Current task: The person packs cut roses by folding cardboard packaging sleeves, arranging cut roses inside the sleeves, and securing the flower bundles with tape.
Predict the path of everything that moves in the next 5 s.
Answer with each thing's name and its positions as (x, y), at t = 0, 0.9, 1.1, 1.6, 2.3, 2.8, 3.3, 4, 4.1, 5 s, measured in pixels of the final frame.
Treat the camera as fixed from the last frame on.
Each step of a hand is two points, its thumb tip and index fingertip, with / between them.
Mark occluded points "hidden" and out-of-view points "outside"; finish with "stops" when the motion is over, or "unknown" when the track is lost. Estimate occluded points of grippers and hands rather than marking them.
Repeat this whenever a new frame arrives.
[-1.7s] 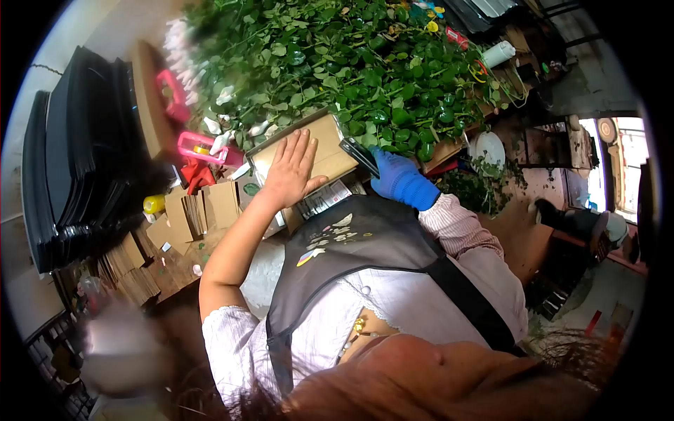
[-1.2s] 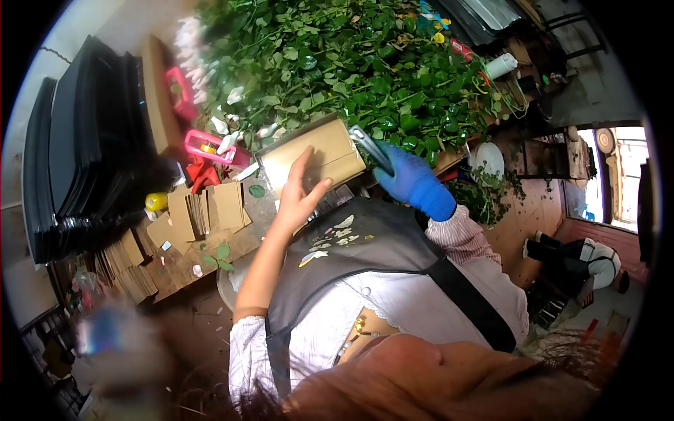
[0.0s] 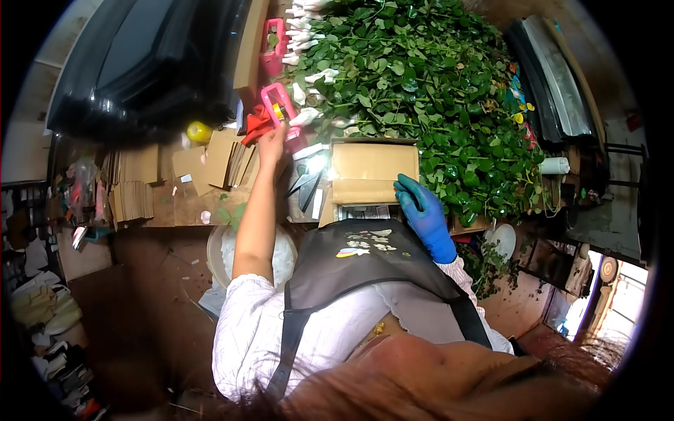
rose bundle in brown cardboard sleeve: (374, 174) (374, 173) (373, 173) (378, 170) (378, 170) (378, 170) (377, 173) (408, 171) (411, 181) (491, 347)
strip of clear tape: hidden (318, 163) (317, 167) (312, 168) (329, 165) (415, 178) hidden hidden hidden hidden
left hand: (285, 124)/(288, 135) (350, 176)/(336, 184) (327, 180)/(318, 180) (313, 175)/(314, 180) (318, 137)/(320, 136) (419, 138)/(427, 126) (335, 162)/(339, 149) (330, 167)/(342, 162) (364, 169)/(376, 153) (453, 360)/(482, 354)
right hand: (402, 197)/(400, 179) (404, 191)/(403, 172) (403, 192)/(401, 173) (329, 176)/(317, 177) (345, 204)/(343, 203) (416, 207)/(404, 213) (409, 221)/(415, 218) (370, 220)/(384, 213) (445, 224)/(449, 205) (484, 355)/(486, 342)

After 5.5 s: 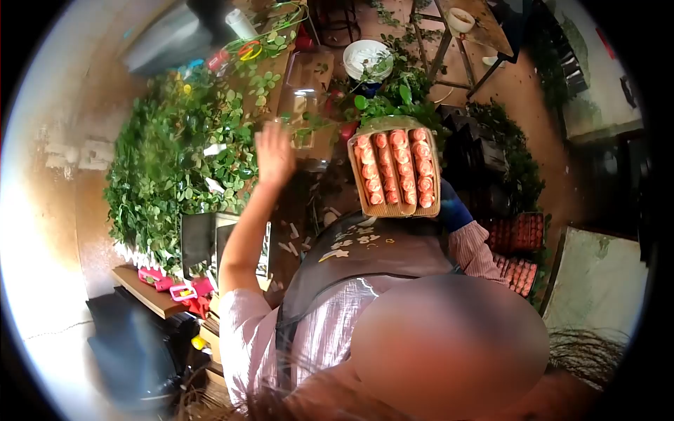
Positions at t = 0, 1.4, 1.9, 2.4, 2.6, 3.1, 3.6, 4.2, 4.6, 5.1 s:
rose bundle in brown cardboard sleeve: (395, 166) (500, 183) hidden hidden hidden hidden hidden hidden hidden hidden
loose leafy rose stem: (300, 132) (375, 137) (162, 213) hidden hidden hidden hidden hidden hidden hidden
black corrugated sleeve sheet: hidden hidden hidden (126, 394) (126, 394) (123, 398) (108, 296) (155, 255) (205, 268) (208, 258)
left hand: (286, 146)/(286, 125) (341, 186)/(342, 181) (171, 242)/(161, 238) (140, 338)/(128, 342) (131, 385)/(127, 397) (117, 378)/(111, 379) (122, 294)/(105, 310) (175, 259)/(186, 248) (219, 274)/(222, 280) (231, 251)/(211, 245)
right hand: (425, 168)/(407, 166) (488, 195)/(487, 197) (363, 171)/(364, 163) (204, 276)/(193, 274) (201, 289)/(193, 290) (197, 302)/(187, 302) (139, 222)/(128, 203) (121, 242)/(116, 246) (177, 262)/(176, 263) (183, 260)/(174, 261)

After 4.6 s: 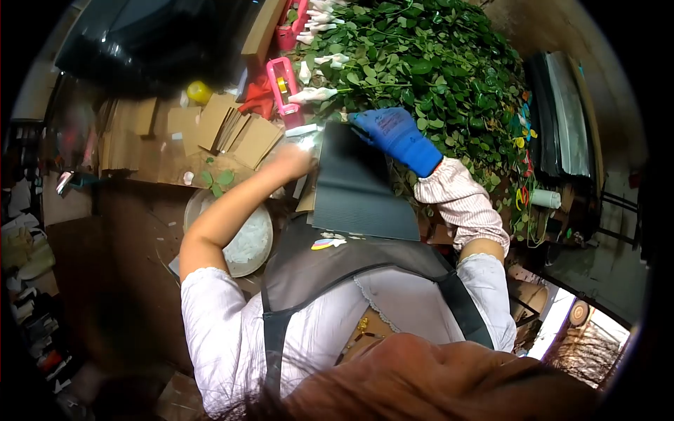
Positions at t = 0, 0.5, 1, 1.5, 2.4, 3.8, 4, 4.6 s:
black corrugated sleeve sheet: (358, 187) (357, 168) (362, 155) (367, 135) (375, 145) stops
small brown cardboard divider: (256, 142) (256, 142) (256, 142) (245, 144) (343, 163) (350, 153) stops
left hand: (324, 164)/(312, 162) (351, 180)/(358, 148) (345, 171)/(360, 148) (346, 172)/(359, 152) (323, 169)/(330, 148) (341, 183)/(346, 168) (342, 184)/(345, 173) (342, 181)/(343, 173)
right hand: (360, 127)/(357, 120) (363, 138)/(360, 117) (338, 202)/(333, 180) (258, 142)/(249, 136) (355, 161)/(359, 168) (422, 195)/(418, 190) (432, 129)/(429, 118) (469, 104)/(467, 88)

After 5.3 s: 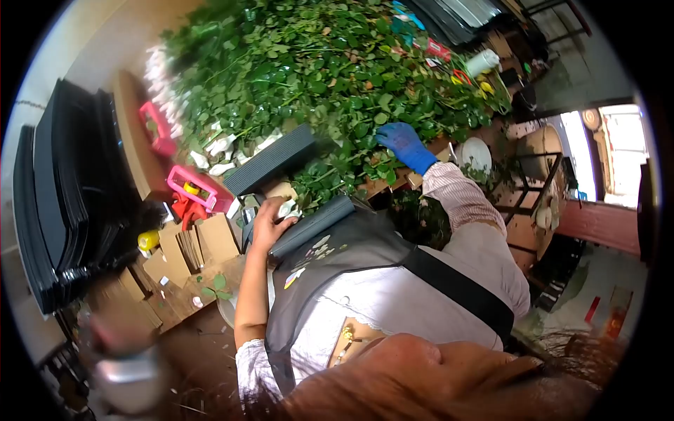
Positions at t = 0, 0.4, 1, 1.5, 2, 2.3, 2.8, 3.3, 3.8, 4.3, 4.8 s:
leafy cut rose: (342, 172) (330, 181) stops
leafy cut rose: hidden (333, 118) (342, 70) (334, 169) (323, 169) stops
leafy cut rose: hidden hidden hidden hidden (359, 115) (367, 82) (381, 39) (328, 162) (325, 170) stops
left hand: (296, 220)/(282, 196) (290, 212)/(291, 198) (290, 211)/(290, 198) (288, 207)/(276, 189) (289, 207)/(282, 191) (289, 207)/(281, 192) (288, 206)/(280, 193) (280, 202)/(262, 189) (281, 200)/(269, 187) (275, 194)/(269, 190) (283, 197)/(267, 190)
right hand: (389, 143)/(379, 139) (369, 117)/(365, 103) (396, 71)/(381, 57) (367, 156)/(354, 152) (377, 117)/(371, 112) (410, 81)/(408, 75) (446, 49)/(446, 37) (376, 128)/(373, 123) (376, 142)/(371, 135) (340, 101)/(341, 88) (292, 91)/(283, 87)

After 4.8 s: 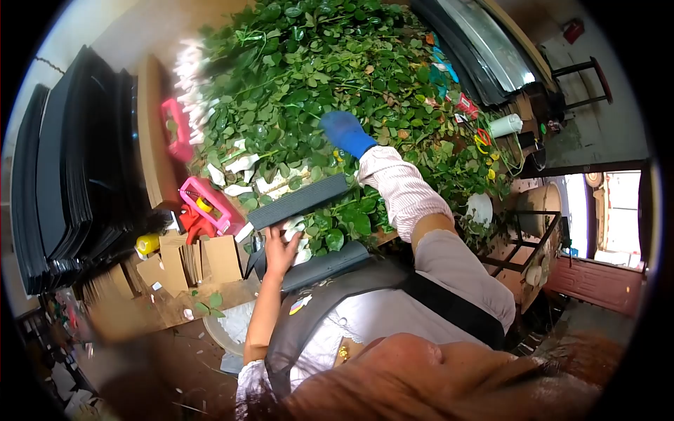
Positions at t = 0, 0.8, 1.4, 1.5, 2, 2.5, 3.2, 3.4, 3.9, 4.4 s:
leafy cut rose: hidden (323, 164) (349, 192) (350, 197) (338, 210) (335, 203) (313, 205) stops
white mesh bud covers: hidden hidden hidden hidden hidden (298, 239) (263, 236) (268, 237) (282, 234) (283, 238)
left hand: (298, 233)/(282, 223) (298, 232)/(283, 218) (296, 233)/(282, 221) (295, 232)/(283, 222) (296, 235)/(289, 225) (298, 233)/(281, 220) (255, 240)/(260, 240) (270, 233)/(267, 234) (270, 226)/(274, 226) (285, 237)/(280, 241)
right hand: (326, 127)/(318, 120) (349, 155)/(339, 152) (390, 186)/(381, 177) (393, 190)/(385, 175) (382, 199)/(375, 190) (367, 215)/(361, 190) (314, 214)/(319, 205) (314, 217)/(319, 207) (315, 216)/(318, 205) (314, 225)/(322, 208)

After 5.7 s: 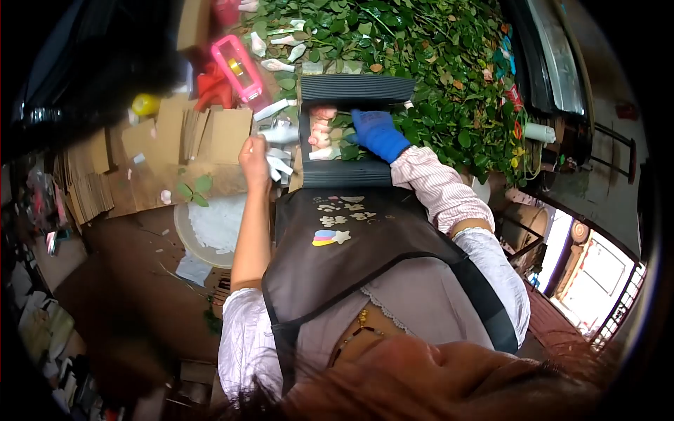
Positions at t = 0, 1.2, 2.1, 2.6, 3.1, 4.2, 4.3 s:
leafy cut rose: (356, 154) (333, 156) (343, 155) stops
white mesh bud covers: (277, 137) (236, 201) hidden hidden hidden hidden hidden
left hand: (265, 138)/(268, 147) (239, 192)/(233, 189) (327, 151)/(309, 118) (328, 145)/(312, 117) (326, 136)/(318, 123) (325, 124)/(314, 112) (326, 125)/(314, 114)
right hand: (352, 134)/(358, 118) (337, 152)/(336, 152) (338, 144)/(336, 139) (338, 131)/(339, 130) (341, 130)/(346, 121) (342, 117)/(347, 113) (340, 117)/(347, 114)

